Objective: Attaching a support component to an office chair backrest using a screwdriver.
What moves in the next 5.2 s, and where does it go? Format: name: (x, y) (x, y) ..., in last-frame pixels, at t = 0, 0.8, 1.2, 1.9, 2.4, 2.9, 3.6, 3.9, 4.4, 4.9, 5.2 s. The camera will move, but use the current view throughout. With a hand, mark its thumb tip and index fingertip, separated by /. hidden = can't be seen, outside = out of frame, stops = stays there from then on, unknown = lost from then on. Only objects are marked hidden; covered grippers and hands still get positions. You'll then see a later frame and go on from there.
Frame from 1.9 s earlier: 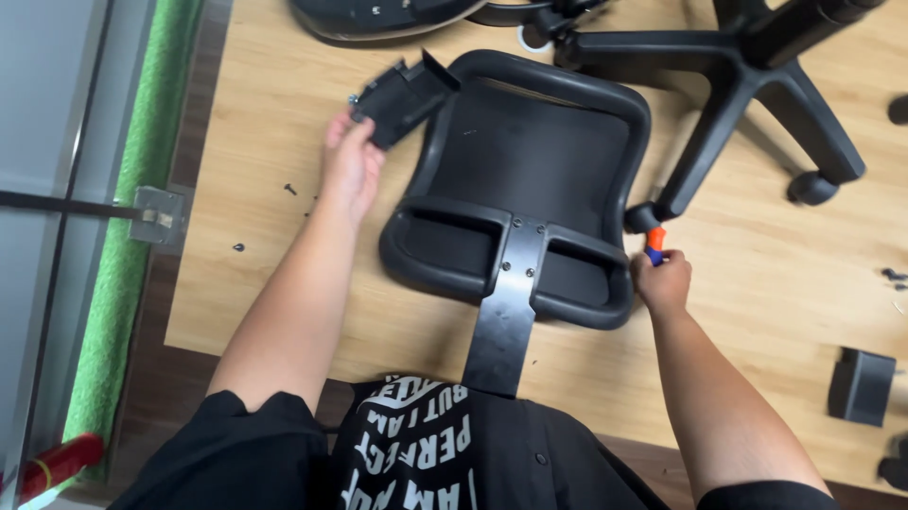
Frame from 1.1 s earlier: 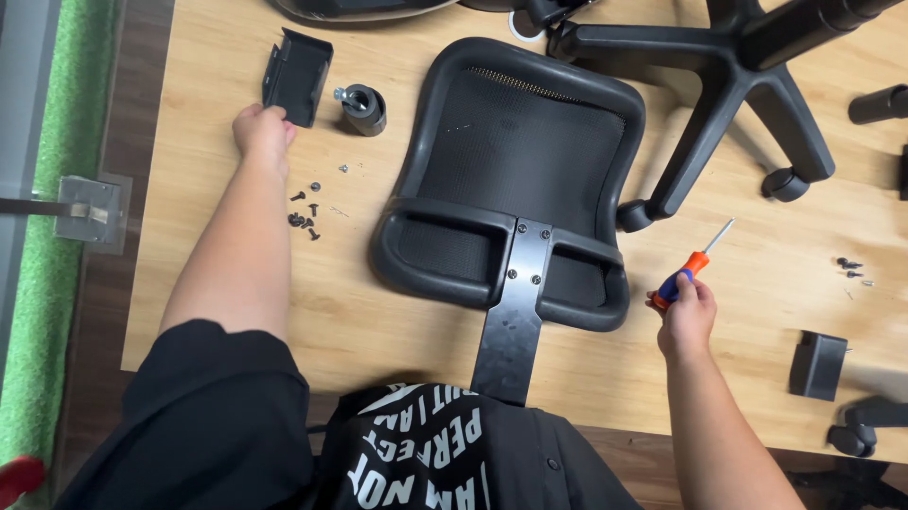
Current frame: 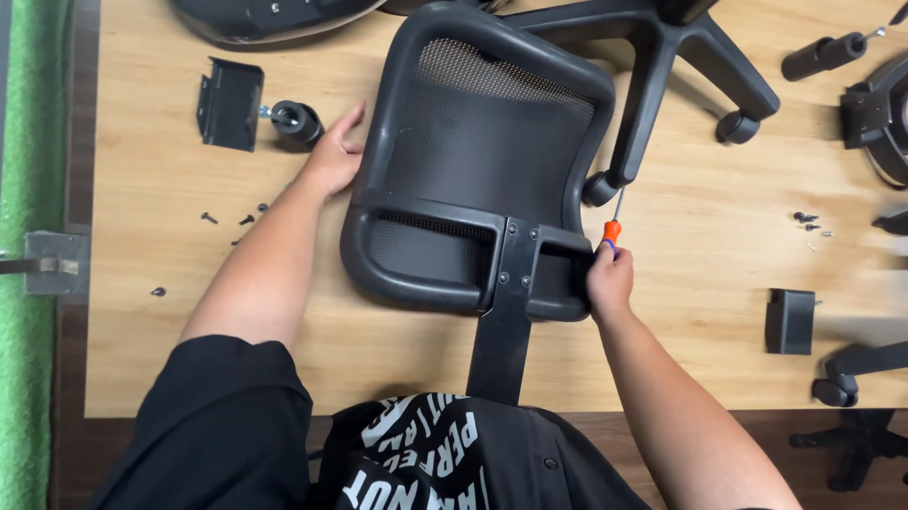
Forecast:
orange and blue screwdriver: (611, 231) (612, 227) (620, 221) (626, 215) (628, 219) (630, 227) (595, 206) (575, 189) (571, 186) (566, 185) (561, 180)
black mesh chair backrest with metal support: (480, 167) (480, 171) (490, 168) (502, 157) (497, 166) (497, 171) (509, 189) (509, 186) (525, 199) stops
long silver bolt: hidden (348, 153) (312, 179) (330, 170) stops
left hand: (381, 153)/(374, 121) (347, 164)/(345, 162) (309, 193)/(304, 188) (297, 241)/(294, 229) (296, 217)/(292, 207) (298, 186)/(291, 185) (504, 181)/(524, 146) (543, 190)/(557, 177) (543, 188)/(553, 181) (544, 183)/(553, 180) (541, 185)/(550, 173)
right hand: (607, 243)/(606, 252) (604, 234)/(609, 247) (611, 231)/(620, 242) (620, 223)/(629, 235) (622, 228)/(630, 240) (626, 236)/(629, 249) (626, 198)/(649, 195) (590, 171)/(620, 169) (584, 161)/(619, 160) (584, 134)/(624, 157) (579, 167)/(588, 135)

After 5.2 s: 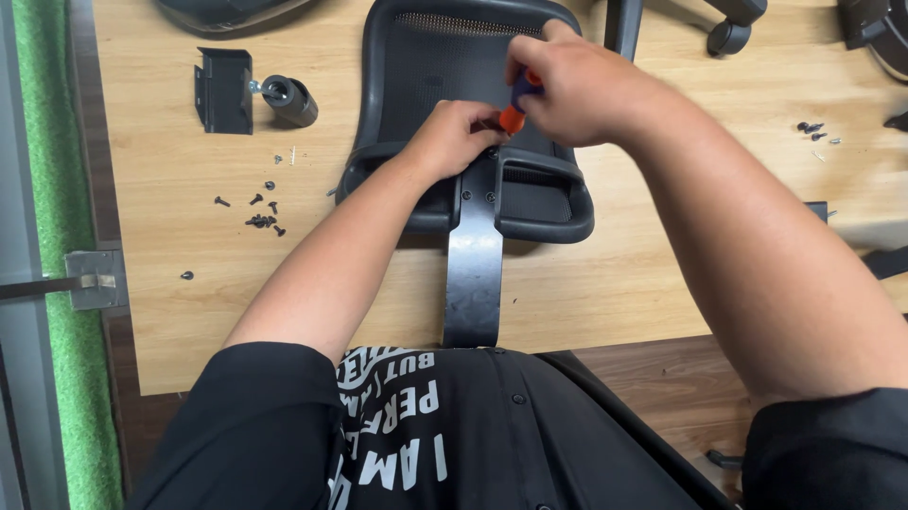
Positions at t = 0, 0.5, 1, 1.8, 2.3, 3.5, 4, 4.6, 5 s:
left hand: (504, 137)/(511, 126) (509, 140)/(511, 126) (508, 137)/(509, 125) (496, 156)/(497, 137) (497, 157)/(494, 137) (494, 154)/(494, 134) (482, 155)/(489, 143) (497, 156)/(486, 136) (484, 160)/(492, 142)
right hand: (523, 99)/(528, 71) (509, 94)/(536, 70) (510, 90)/(518, 64) (512, 82)/(522, 58) (506, 83)/(517, 53) (514, 81)/(524, 66) (509, 90)/(521, 66) stops

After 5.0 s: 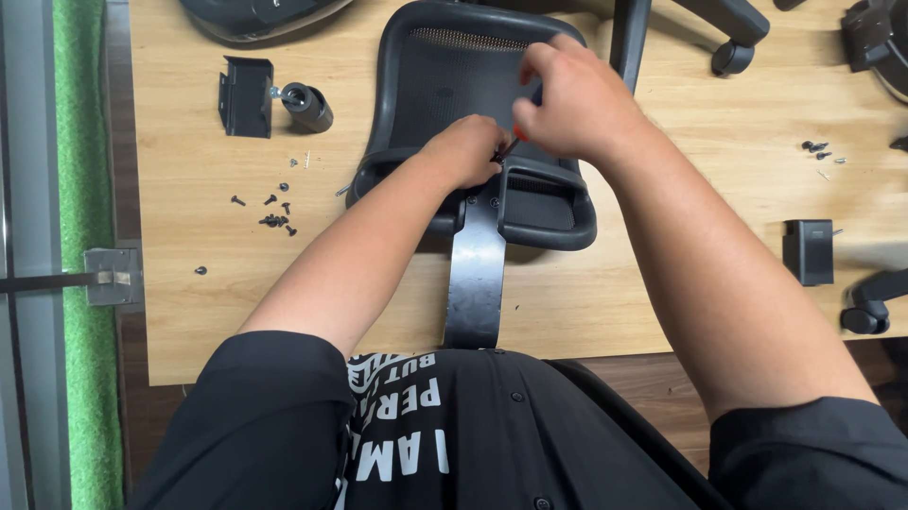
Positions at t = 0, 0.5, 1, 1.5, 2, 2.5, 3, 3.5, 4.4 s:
orange and blue screwdriver: (519, 132) (517, 126) (518, 127) (517, 126) (542, 97) (508, 136) (515, 130) (522, 123) (485, 126)
black screw: (498, 159) (496, 158) (495, 158) (495, 158) (434, 133) (312, 184) (309, 179) (304, 173) (304, 173)
left hand: (496, 171)/(503, 154) (500, 172)/(493, 157) (500, 171)/(497, 157) (504, 164)/(489, 152) (447, 141)/(431, 128) (322, 188)/(318, 182) (323, 168)/(316, 156) (480, 164)/(485, 145) (487, 152)/(487, 140)
right hand: (522, 102)/(531, 78) (521, 105)/(525, 76) (528, 106)/(529, 75) (524, 94)/(532, 76) (583, 70)/(584, 55) (533, 106)/(538, 103) (542, 104)/(548, 97) (553, 95)/(555, 92) (485, 108)/(496, 82)

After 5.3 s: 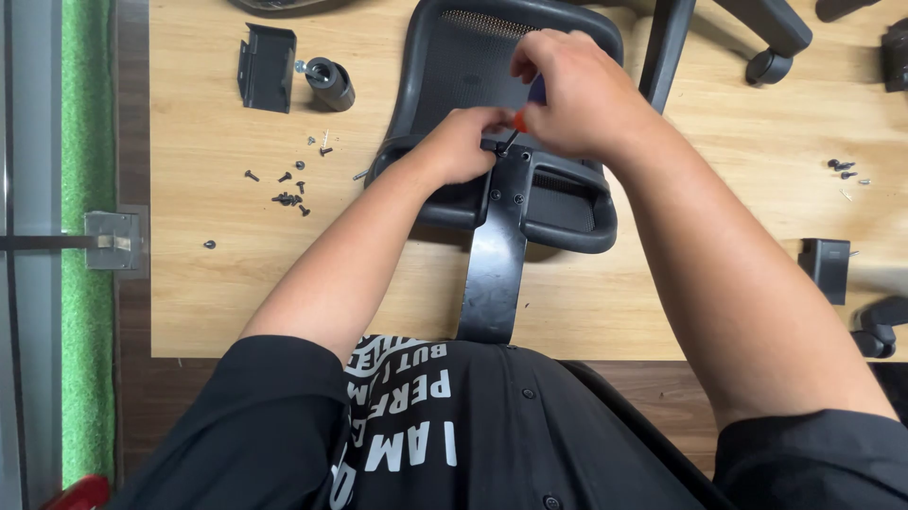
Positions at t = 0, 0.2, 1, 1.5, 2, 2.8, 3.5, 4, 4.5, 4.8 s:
orange and blue screwdriver: (522, 120) (523, 121) (518, 121) (518, 122) (518, 122) (518, 120) (517, 119) (518, 105) (568, 136) (554, 163)
black screw: (504, 152) (506, 150) (505, 146) (506, 148) (505, 145) (507, 147) (507, 143) (500, 140) (412, 97) (309, 160)
left hand: (488, 155)/(516, 116) (494, 159)/(511, 134) (500, 156)/(504, 142) (501, 156)/(502, 144) (503, 155)/(504, 140) (504, 156)/(503, 142) (502, 156)/(499, 140) (501, 148)/(494, 138) (413, 111)/(406, 97) (317, 167)/(308, 158)
right hand: (529, 95)/(528, 70) (524, 82)/(541, 65) (520, 88)/(536, 55) (514, 95)/(530, 71) (518, 88)/(537, 59) (522, 90)/(532, 69) (511, 102)/(525, 63) (532, 80)/(541, 65) (598, 102)/(598, 101) (579, 134)/(581, 130)

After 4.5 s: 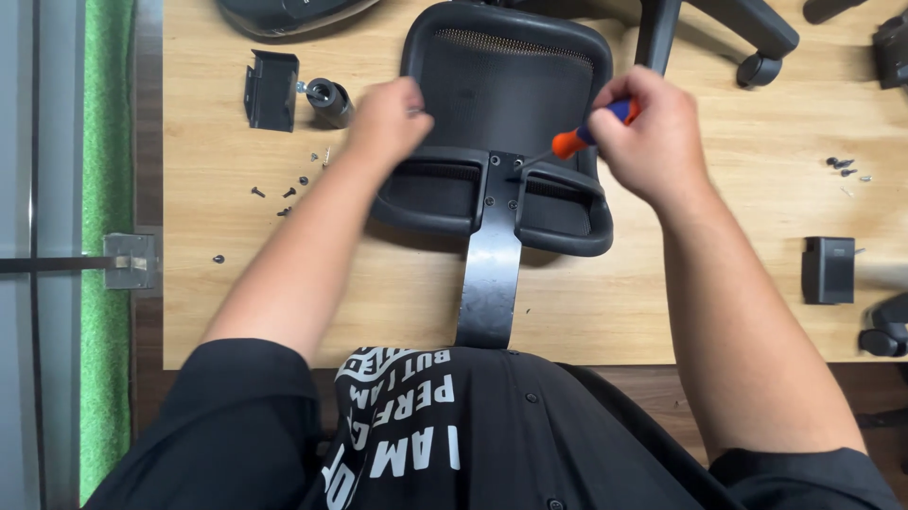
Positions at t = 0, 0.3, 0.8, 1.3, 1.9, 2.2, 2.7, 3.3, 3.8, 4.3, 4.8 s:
orange and blue screwdriver: (569, 143) (556, 170) (563, 183) (552, 184) (547, 180) (549, 181) (538, 180) (540, 176) (534, 166) stops
black screw: (417, 111) (321, 173) (327, 176) (338, 183) stops
black screw: (511, 203) (511, 203) (511, 203) (513, 205) (519, 196) (518, 198) hidden hidden (523, 189) hidden hidden
left hand: (420, 124)/(413, 111) (330, 180)/(320, 172) (326, 177)/(317, 164) (501, 217)/(514, 193) (503, 206)/(520, 194) (515, 204)/(523, 194) (517, 199)/(521, 189) (518, 193)/(525, 186) (526, 196)/(521, 182) (527, 191)/(522, 181) (513, 194)/(520, 182)
right hand: (597, 110)/(597, 109) (580, 141)/(582, 137) (589, 148)/(590, 150) (565, 142)/(584, 144) (561, 131)/(585, 145) (567, 130)/(587, 145) (540, 144)/(572, 143) (538, 132)/(572, 135) (541, 141)/(545, 126) (537, 134)/(545, 124) (535, 144)/(544, 122)

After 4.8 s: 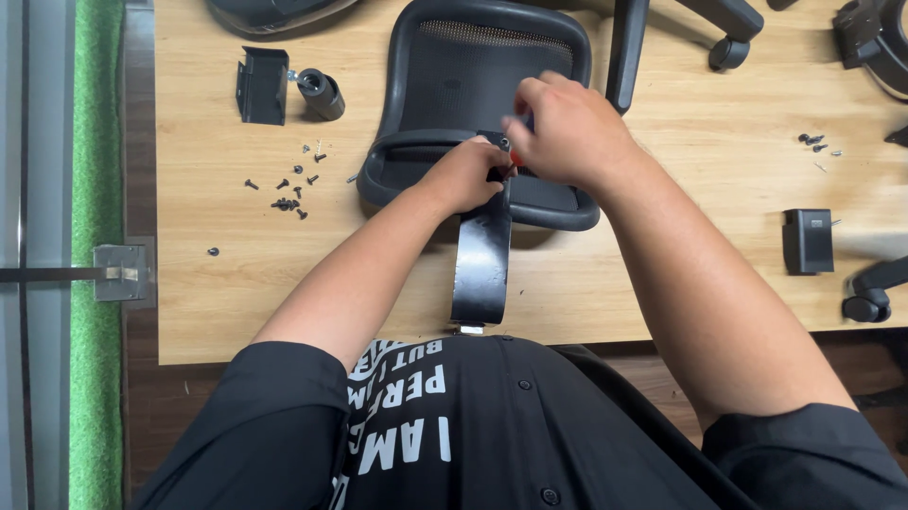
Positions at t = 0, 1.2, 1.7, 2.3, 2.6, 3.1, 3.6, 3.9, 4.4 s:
orange and blue screwdriver: (516, 156) (519, 155) (519, 152) (522, 147) (521, 148) (545, 126) (521, 133) stops
black screw: hidden (506, 174) (507, 175) (510, 171) (510, 172) (489, 156) hidden hidden hidden
left hand: (499, 187)/(505, 174) (503, 189)/(504, 174) (503, 187)/(503, 173) (504, 190)/(506, 175) (505, 188)/(502, 176) (484, 168)/(480, 154) (323, 171)/(318, 167) (322, 197)/(317, 195) (347, 148)/(347, 142)
right hand: (515, 132)/(521, 110) (527, 129)/(526, 109) (525, 129)/(524, 111) (530, 126)/(533, 96) (523, 125)/(531, 100) (564, 92)/(571, 89) (540, 99)/(545, 98) (543, 104)/(548, 105) (539, 105)/(545, 107)

